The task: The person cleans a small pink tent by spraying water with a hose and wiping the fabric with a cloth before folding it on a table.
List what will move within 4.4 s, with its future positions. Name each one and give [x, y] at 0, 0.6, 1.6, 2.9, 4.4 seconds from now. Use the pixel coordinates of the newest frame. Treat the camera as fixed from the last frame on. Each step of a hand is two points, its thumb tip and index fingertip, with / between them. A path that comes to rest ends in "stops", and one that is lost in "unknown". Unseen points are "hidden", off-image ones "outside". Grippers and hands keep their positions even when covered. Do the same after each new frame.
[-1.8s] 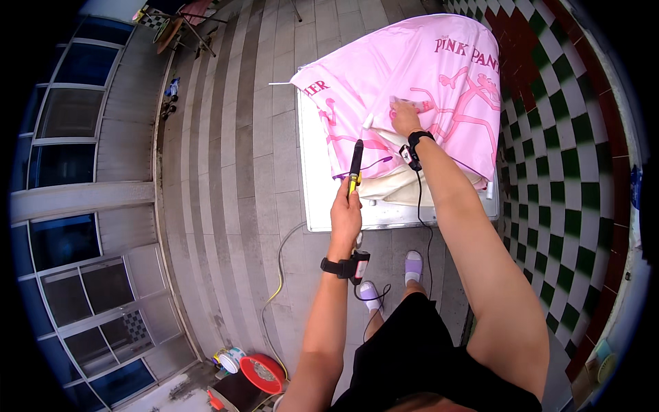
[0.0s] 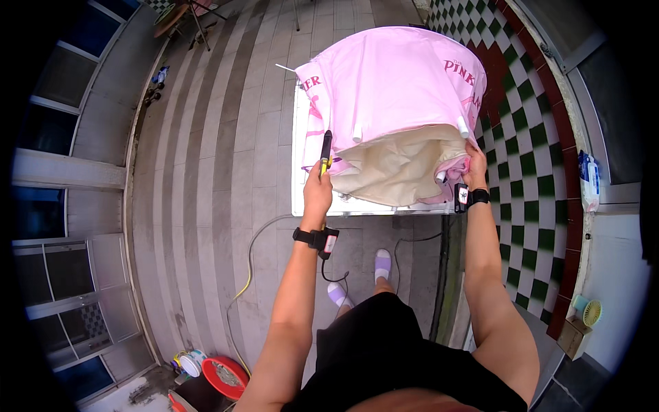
hose with black and yellow nozzle: [325, 153] [349, 169] [317, 165] [407, 150] [399, 114]
small pink cloth: [456, 166] [454, 191] [444, 190] [467, 206] [519, 161]
pink fabric tent: [393, 108] [405, 126] [403, 126] [411, 125] [403, 127]
left hand: [325, 175]/[321, 165] [344, 184]/[344, 178] [314, 179]/[315, 175] [399, 168]/[396, 158] [394, 134]/[391, 124]
right hand: [467, 142]/[463, 135] [461, 178]/[462, 179] [454, 173]/[456, 183] [477, 190]/[469, 194] [519, 155]/[527, 152]

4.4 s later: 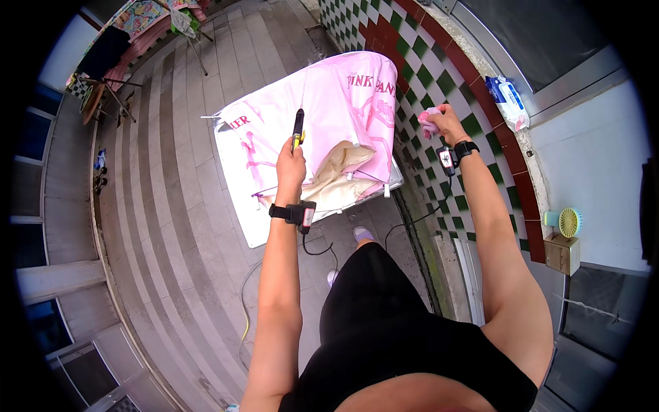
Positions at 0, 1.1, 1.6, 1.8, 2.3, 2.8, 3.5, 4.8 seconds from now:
hose with black and yellow nozzle: [298, 131] [318, 118] [311, 121] [310, 124] [316, 124] [322, 124] [326, 118] [232, 173]
small pink cloth: [428, 121] [346, 78] [346, 76] [350, 95] [350, 97] [387, 88] [382, 125] [310, 142]
left hand: [298, 150]/[295, 142] [319, 132]/[314, 129] [313, 133]/[307, 131] [312, 137]/[307, 134] [317, 138]/[311, 134] [323, 138]/[318, 134] [325, 135]/[321, 130] [235, 193]/[232, 183]
right hand: [425, 115]/[434, 109] [347, 79]/[346, 78] [347, 77]/[347, 75] [353, 96]/[350, 94] [353, 95]/[353, 95] [388, 93]/[390, 88] [385, 128]/[383, 123] [313, 137]/[315, 137]

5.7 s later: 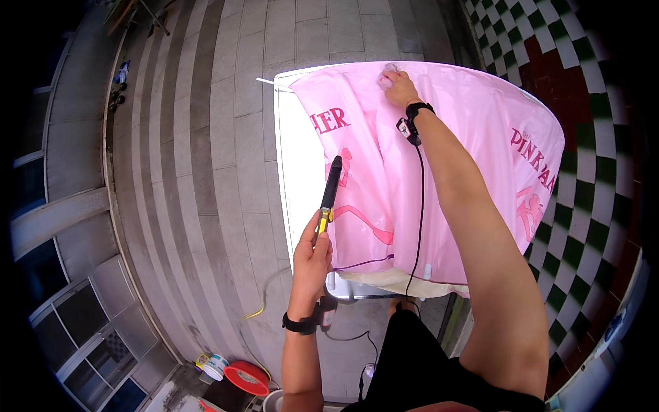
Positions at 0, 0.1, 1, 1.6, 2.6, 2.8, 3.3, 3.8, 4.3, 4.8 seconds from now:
hose with black and yellow nozzle: [329, 193] [331, 188] [325, 229] [297, 278] [251, 298] [250, 291] [251, 289] [242, 288] [323, 232] [430, 205]
small pink cloth: [387, 76] [369, 76] [369, 228] [351, 259] [169, 154] [211, 159] [216, 179] [281, 241] [293, 245] [307, 249]
pink fabric tent: [427, 173] [427, 173] [427, 173] [430, 176] [441, 171] stops
left hand: [327, 235]/[321, 214] [328, 230]/[323, 209] [327, 255]/[323, 241] [303, 295]/[302, 282] [261, 316]/[260, 303] [259, 308]/[258, 295] [260, 309]/[258, 297] [250, 314]/[247, 300] [310, 285]/[303, 254] [403, 267]/[400, 228]
right hand: [386, 86]/[385, 77] [369, 85]/[365, 81] [366, 233]/[364, 226] [345, 241]/[339, 251] [153, 142]/[154, 139] [198, 154]/[194, 154] [230, 190]/[219, 187] [269, 223]/[268, 222] [337, 243]/[307, 261] [433, 213]/[387, 234]

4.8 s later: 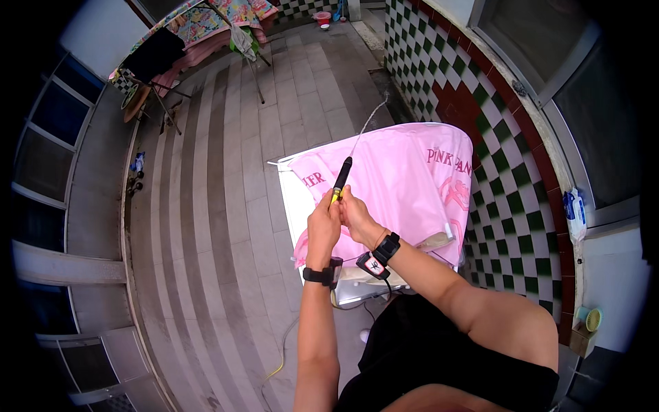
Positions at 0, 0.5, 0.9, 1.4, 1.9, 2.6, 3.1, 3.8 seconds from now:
hose with black and yellow nozzle: [341, 180] [349, 165] [358, 163] [356, 167] [347, 171] [276, 340] outside outside
left hand: [335, 203]/[332, 192] [347, 190]/[342, 179] [352, 187]/[348, 174] [352, 189]/[348, 179] [347, 190]/[341, 179] outside outside outside
right hand: [347, 186]/[332, 202] [356, 174]/[341, 191] [362, 171]/[348, 188] [361, 173]/[348, 188] [346, 176]/[336, 189] [278, 335]/[288, 337] outside outside

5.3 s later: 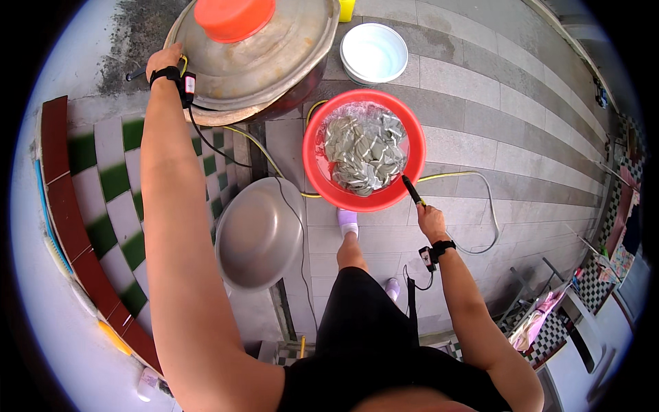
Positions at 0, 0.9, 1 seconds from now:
hose with black and yellow nozzle: [414, 193] [510, 199] [517, 201]
small water tap handle: [173, 54] [193, 90] [193, 90]
left hand: [178, 45]/[166, 56] [260, 320]/[261, 312] [266, 333]/[267, 326]
right hand: [415, 207]/[423, 214] [504, 216]/[493, 226] [511, 218]/[499, 226]

